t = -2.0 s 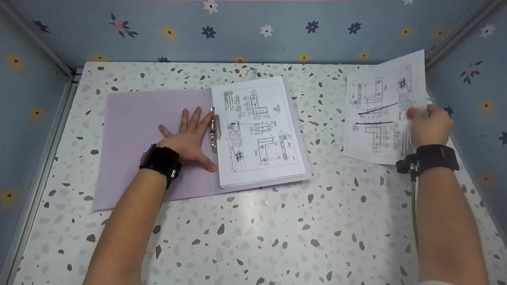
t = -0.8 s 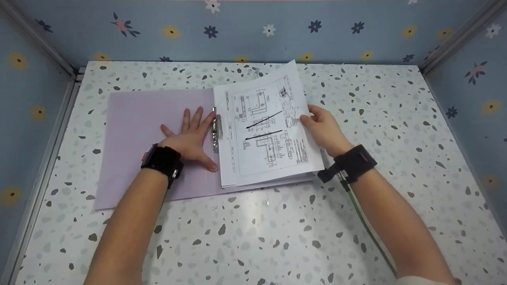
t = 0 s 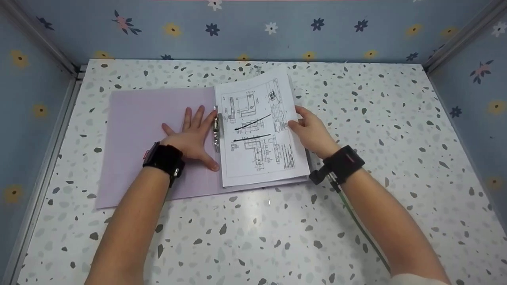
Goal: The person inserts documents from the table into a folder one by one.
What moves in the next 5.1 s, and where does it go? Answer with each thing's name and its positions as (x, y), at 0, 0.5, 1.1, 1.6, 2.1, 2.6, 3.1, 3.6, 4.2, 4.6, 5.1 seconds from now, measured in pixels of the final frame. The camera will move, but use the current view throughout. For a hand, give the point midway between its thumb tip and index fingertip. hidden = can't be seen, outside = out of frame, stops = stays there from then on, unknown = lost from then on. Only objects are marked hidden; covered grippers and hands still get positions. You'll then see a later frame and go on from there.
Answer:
right hand: (285, 110) (283, 112) (284, 110) (285, 113) (268, 119) (257, 135) (257, 140) (257, 140) (257, 141) (254, 143) (218, 133)

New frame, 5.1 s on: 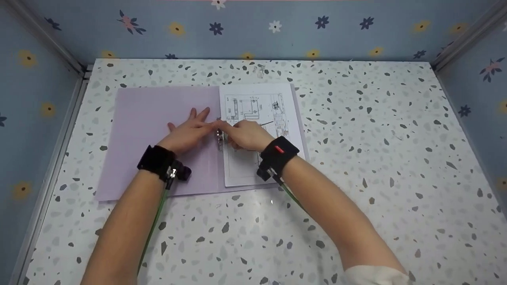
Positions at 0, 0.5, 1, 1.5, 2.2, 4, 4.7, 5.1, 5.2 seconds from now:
lilac plastic folder with metal clip: (206, 140) (206, 140) (206, 140) (206, 140) (206, 140) (207, 129) (268, 126) (263, 128) (264, 128)
left hand: (214, 120) (208, 114) (207, 115) (208, 116) (206, 117) (165, 147) (226, 140) (236, 151) (238, 152)
right hand: (221, 132) (218, 138) (220, 145) (219, 145) (222, 145) (289, 123) (291, 122) (299, 118) (294, 123)

